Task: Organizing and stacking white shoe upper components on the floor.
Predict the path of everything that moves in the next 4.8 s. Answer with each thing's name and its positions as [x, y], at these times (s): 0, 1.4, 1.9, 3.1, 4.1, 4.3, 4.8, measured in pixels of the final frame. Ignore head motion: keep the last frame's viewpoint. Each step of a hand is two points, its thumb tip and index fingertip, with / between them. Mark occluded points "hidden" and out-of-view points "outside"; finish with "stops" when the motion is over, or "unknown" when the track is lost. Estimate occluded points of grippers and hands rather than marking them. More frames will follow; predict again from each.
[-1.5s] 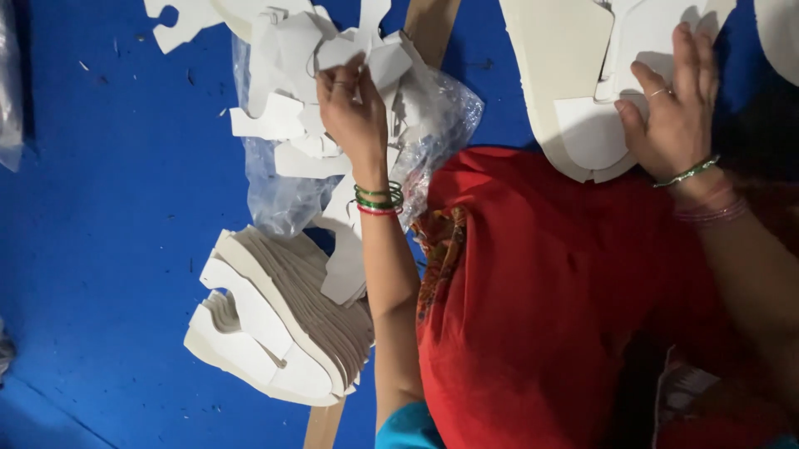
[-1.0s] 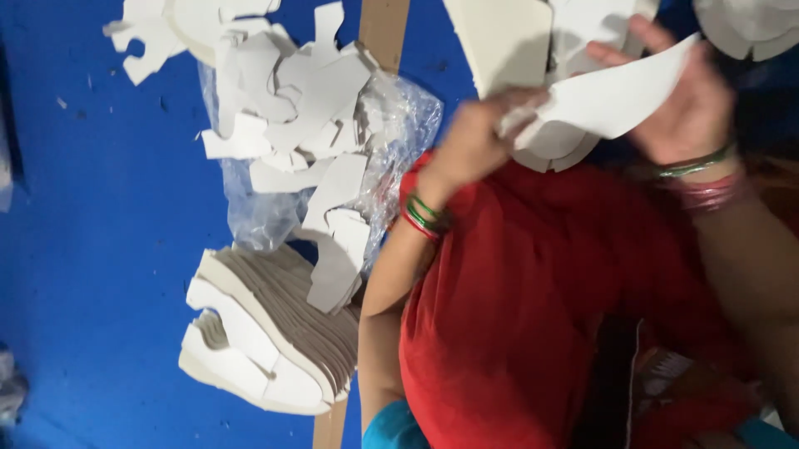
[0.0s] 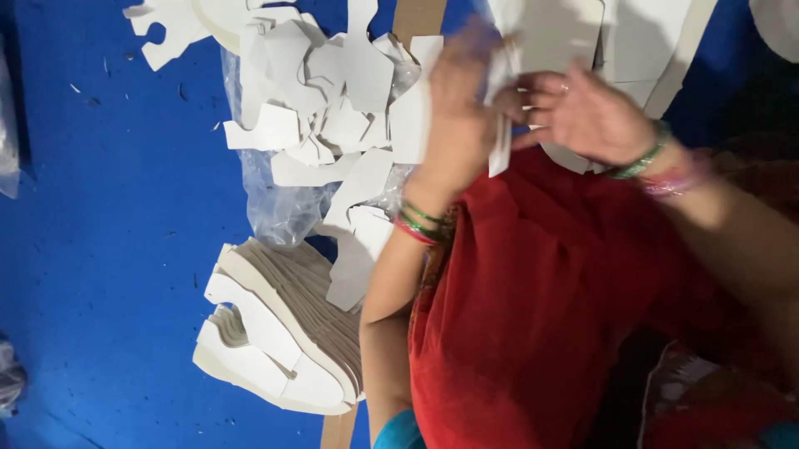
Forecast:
white shoe side panel: [502, 118] [440, 82] stops
white shoe side panel: hidden [363, 53] [355, 52] [572, 56] [568, 43] [564, 46] [568, 34]
left hand: [498, 102]/[511, 88] [371, 62]/[333, 53] [358, 76]/[323, 59] [550, 52]/[526, 58] [550, 48]/[520, 56] [549, 25]/[516, 33] [539, 15]/[524, 3]
right hand: [571, 75]/[511, 93] [571, 142]/[561, 130] [572, 139]/[567, 124] [581, 138]/[576, 110] [573, 121]/[570, 83] [571, 123]/[564, 89] [571, 127]/[563, 93]

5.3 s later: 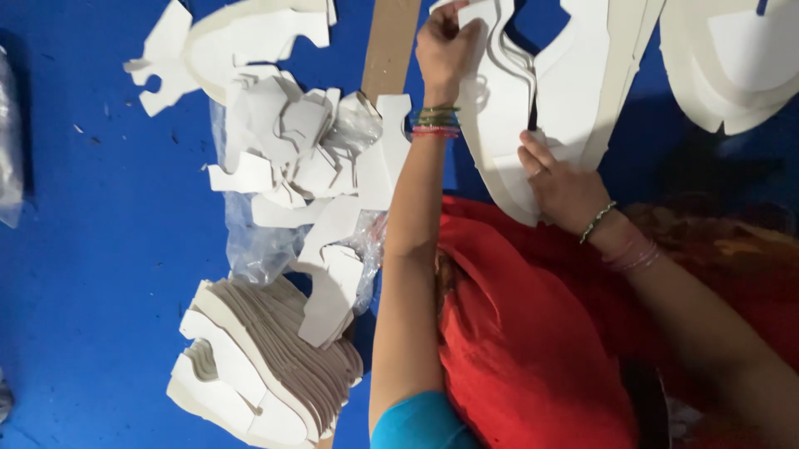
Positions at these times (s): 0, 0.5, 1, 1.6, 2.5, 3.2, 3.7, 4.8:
white shoe side panel: [396, 147] [396, 147] [396, 147] [396, 147] [396, 147] [396, 147] [396, 147] [667, 99]
white shoe side panel: [497, 87] [497, 87] [515, 100] [581, 40] [581, 40] hidden hidden hidden
cream U-shaped shoe upper: [730, 56] [730, 56] [730, 56] [743, 6] outside [571, 58] [543, 119] [526, 116]
left hand: [475, 24]/[460, 12] [470, 24]/[456, 8] [484, 96]/[474, 60] [433, 123]/[422, 97] [445, 126]/[440, 100] [530, 66]/[501, 2] [476, 128]/[451, 95] [560, 169]/[560, 131]
right hand: [539, 182]/[525, 152] [538, 181]/[523, 150] [540, 183]/[529, 155] [773, 53]/outside [768, 18]/[780, 10] [641, 110]/[663, 85] [597, 136]/[620, 103] [666, 105]/[679, 76]

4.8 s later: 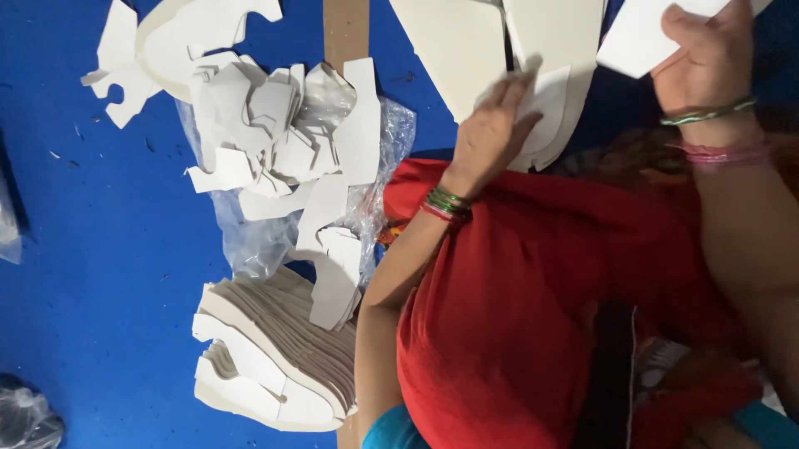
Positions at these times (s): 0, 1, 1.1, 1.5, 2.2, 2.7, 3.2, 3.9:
white shoe side panel: [649, 27] [551, 10] [549, 11] [547, 15] [547, 17] outside outside outside
cream U-shaped shoe upper: [499, 69] [457, 53] stops
left hand: [547, 122]/[540, 78] [526, 131]/[537, 102] [526, 131]/[537, 101] [522, 133]/[535, 103] [523, 132]/[536, 103] [548, 117]/[542, 63] [551, 123]/[542, 69] [546, 123]/[538, 69]
right hand: [658, 25]/outside [564, 28]/outside [564, 27]/outside [564, 27]/outside [561, 27]/outside [554, 19]/outside outside outside

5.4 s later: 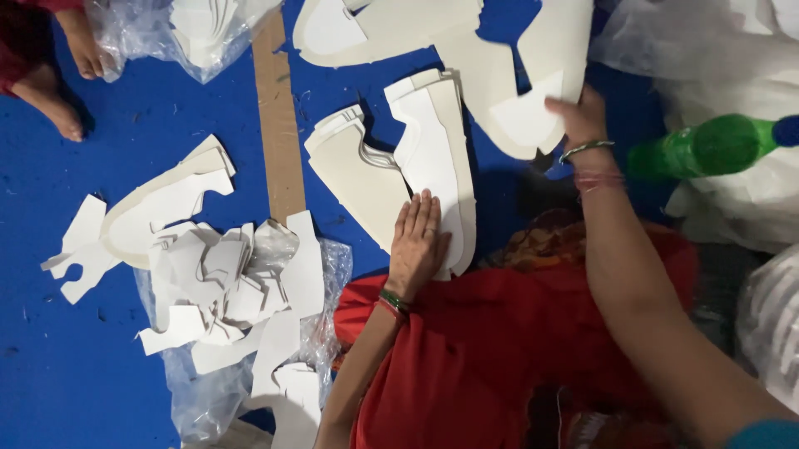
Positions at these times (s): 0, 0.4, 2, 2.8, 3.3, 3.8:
cream U-shaped shoe upper: [524, 94] [471, 176] [627, 162] stops
left hand: [448, 232]/[435, 197] [413, 191]/[403, 154] [447, 274]/[437, 258] [388, 260]/[387, 251] [405, 263]/[401, 249] [367, 251]/[367, 251]
right hand: [548, 103]/[567, 78] [511, 171]/[510, 137] unknown

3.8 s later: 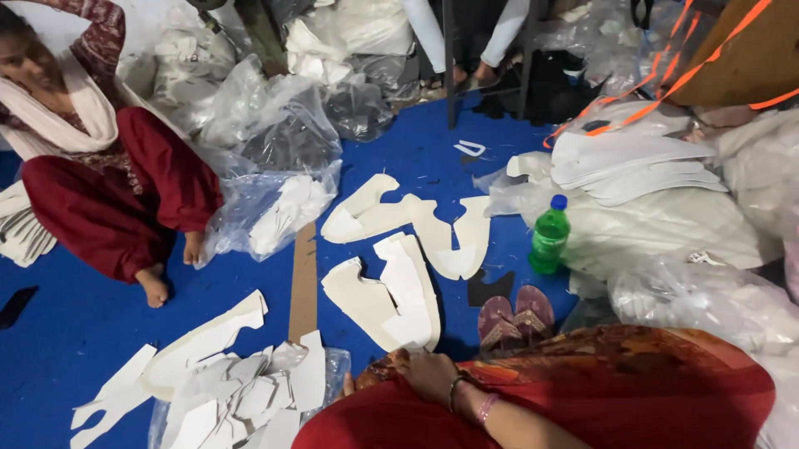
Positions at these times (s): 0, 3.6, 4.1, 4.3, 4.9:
bunch of white shoe panels: hidden hidden [228, 421] [224, 424] [234, 394]
right hand: [401, 367]/[413, 366] [446, 301]/[435, 307] [448, 379]/[447, 407] [389, 384]/[380, 388] [474, 379]/[478, 383]

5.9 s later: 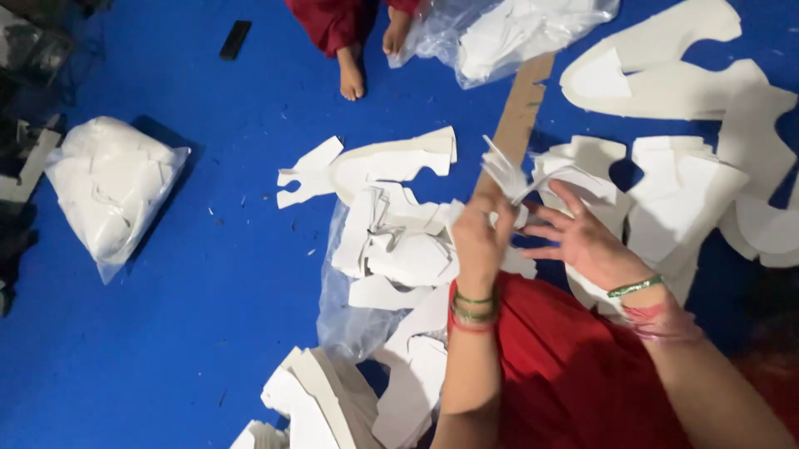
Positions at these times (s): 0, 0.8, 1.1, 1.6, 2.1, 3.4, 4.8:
bunch of white shoe panels: [509, 175] [310, 256] [318, 252] stops
white shoe side panel: hidden [528, 202] [575, 193] [627, 190] [500, 224] [490, 238] [490, 238]
white shoe side panel: hidden [539, 161] [539, 161] [539, 161] [539, 161] [619, 213] [600, 222]
left hand: [496, 198]/[494, 193] [358, 240]/[327, 250] [480, 172]/[456, 157] [611, 207]/[614, 182] [469, 206]/[466, 193] [623, 190]/[629, 158] [612, 229]/[608, 222]
right hand: [551, 228]/[532, 203] [551, 215]/[534, 188] [592, 206]/[566, 191] [698, 231]/[704, 196] [597, 299]/[609, 256] [629, 263]/[636, 249] [621, 290]/[634, 275]

